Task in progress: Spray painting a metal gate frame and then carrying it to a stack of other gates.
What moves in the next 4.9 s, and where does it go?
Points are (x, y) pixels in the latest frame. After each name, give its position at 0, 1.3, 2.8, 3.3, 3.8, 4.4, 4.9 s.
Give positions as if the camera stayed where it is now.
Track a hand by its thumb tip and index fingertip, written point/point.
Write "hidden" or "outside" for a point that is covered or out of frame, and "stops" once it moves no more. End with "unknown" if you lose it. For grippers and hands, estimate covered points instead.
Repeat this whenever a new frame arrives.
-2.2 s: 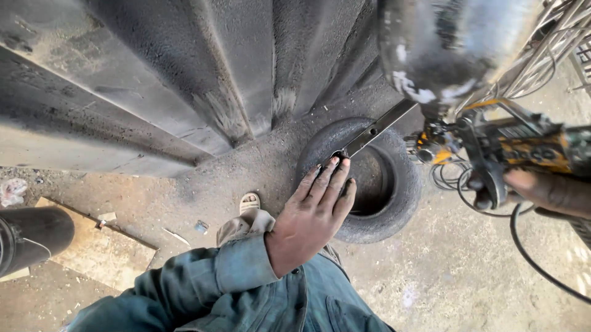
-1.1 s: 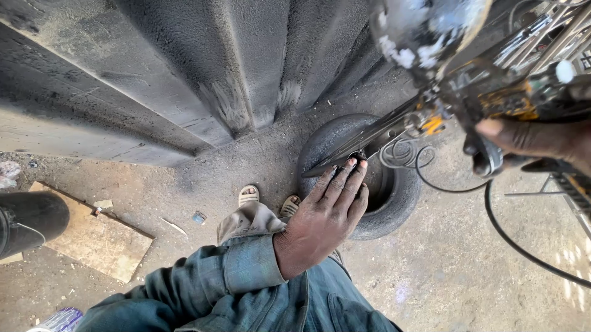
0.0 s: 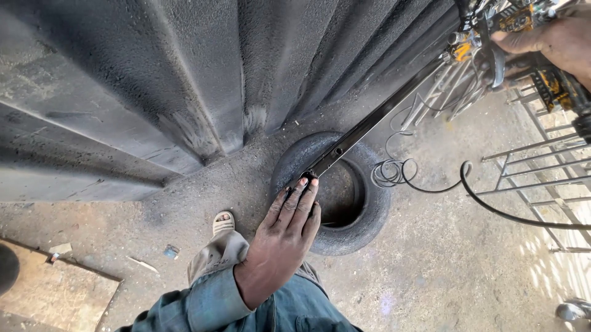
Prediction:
black metal gate frame: (379, 115) (358, 98) (388, 176) (377, 179) (356, 180) (337, 181) (331, 178)
spray gun with paint cup: (499, 37) (530, 169) (504, 294) (490, 287) (471, 286) (456, 280) (454, 266)
left hand: (312, 220)/(319, 203) (278, 193)/(290, 178) (363, 281)/(368, 260) (365, 283)/(367, 262) (363, 284)/(362, 260) (356, 282)/(355, 260) (344, 270)/(341, 257)
right hand: (546, 47)/(553, 47) (540, 175)/(545, 161) (519, 292)/(511, 279) (511, 291)/(500, 275) (496, 278)/(487, 260) (461, 263)/(461, 250) (450, 248)/(461, 241)

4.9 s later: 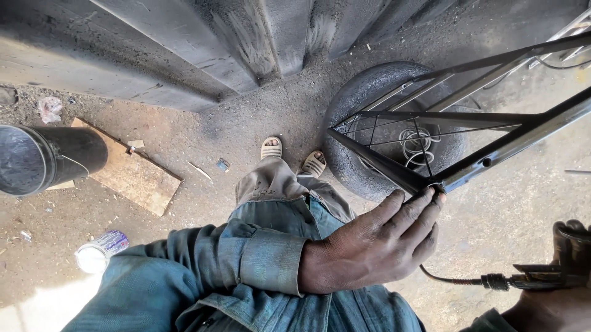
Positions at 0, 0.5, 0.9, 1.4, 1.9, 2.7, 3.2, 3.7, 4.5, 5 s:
black metal gate frame: (443, 118) (486, 94) (476, 49) (471, 46) (436, 48) (445, 46) (455, 56) (450, 56) (426, 41) (415, 45)
spray gun with paint cup: (565, 260) (570, 251) (574, 250) (577, 251) (572, 253) (489, 102) (444, 111) (529, 132) (427, 133) (400, 127)
left hand: (430, 239)/(428, 221) (391, 198)/(423, 181) (351, 121)/(380, 108) (351, 87)/(367, 79) (321, 40)/(333, 23) (327, 48)/(342, 41) (324, 57)/(356, 47) (318, 58)/(347, 48) (294, 14)/(311, 13) (291, 36)/(305, 38)
right hand: (570, 238)/(590, 233) outside outside outside/(589, 239) outside/(586, 241) (431, 139)/(438, 132) (405, 145)/(407, 141) (458, 162)/(461, 153) (397, 156)/(396, 157) (373, 140)/(378, 152)

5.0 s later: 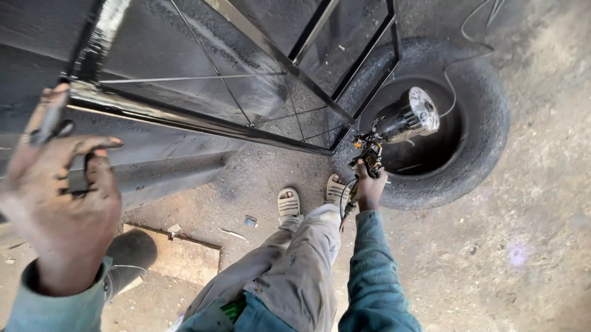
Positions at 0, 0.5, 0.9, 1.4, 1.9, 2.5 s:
black metal gate frame: (288, 66) (290, 64) (291, 62) (256, 58) (239, 58) (260, 29)
spray gun with paint cup: (388, 131) (385, 126) (387, 126) (474, 163) outside (456, 17)
right hand: (359, 161)/(378, 168) (362, 151)/(368, 151) (362, 153)/(373, 157) (390, 219)/(395, 207) (501, 275)/(498, 272) (398, 70)/(417, 72)

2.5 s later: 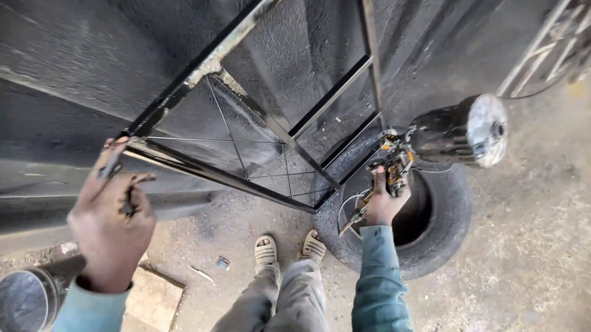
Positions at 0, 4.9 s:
black metal gate frame: (284, 136) (283, 114)
left hand: (125, 189)/(148, 178) (257, 148)/(246, 142)

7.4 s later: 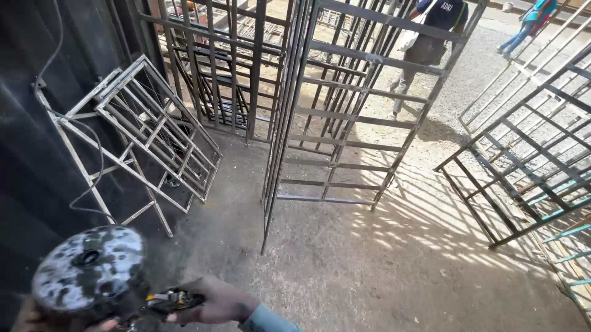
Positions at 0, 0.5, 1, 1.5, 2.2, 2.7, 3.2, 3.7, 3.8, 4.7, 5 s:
spray gun with paint cup: (106, 286) (40, 216) (29, 253) (12, 285) (2, 279) (25, 261) (49, 294) (58, 281) (55, 283) (42, 287) (36, 290)
left hand: (108, 269)/(116, 255) (52, 232)/(4, 209) (24, 260)/outside (11, 285)/outside outside (25, 306)/(22, 312) (45, 323)/outside (70, 326)/outside (71, 327)/outside (68, 322)/(54, 331) (66, 320)/(51, 328)
right hand: (170, 320)/(161, 299) (102, 236)/(106, 226) (89, 265)/(90, 253) (77, 281)/(80, 272) (36, 284)/(41, 276) (52, 268)/(45, 258) (82, 289)/(78, 285) (89, 280)/(88, 276) (86, 281)/(89, 273) (75, 280)/(62, 265) (70, 280)/(54, 268)

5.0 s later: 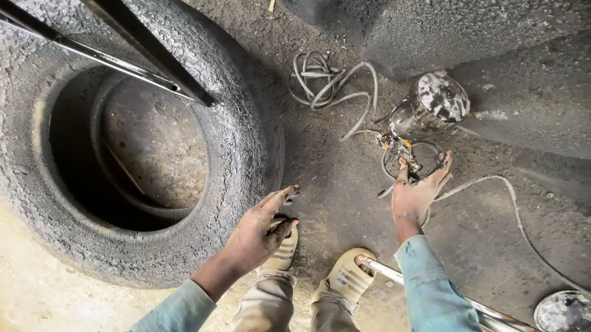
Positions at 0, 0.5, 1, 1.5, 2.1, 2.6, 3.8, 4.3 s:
spray gun with paint cup: (414, 122) (403, 124) (468, 148) (451, 146) (407, 117) (401, 114) (395, 108) (395, 108)
left hand: (295, 221)/(297, 187) (286, 234)/(292, 200) (331, 213)/(335, 182) (332, 145)/(355, 120) (312, 143)/(324, 117) (316, 137)/(323, 112) (315, 165)/(321, 135) (62, 240)/(15, 73)
right hand: (406, 169)/(450, 152) (395, 166)/(413, 160) (436, 163)/(441, 156) (411, 171)/(420, 164) (383, 146)/(388, 138) (371, 141)/(387, 133) (361, 181)/(390, 169) unknown

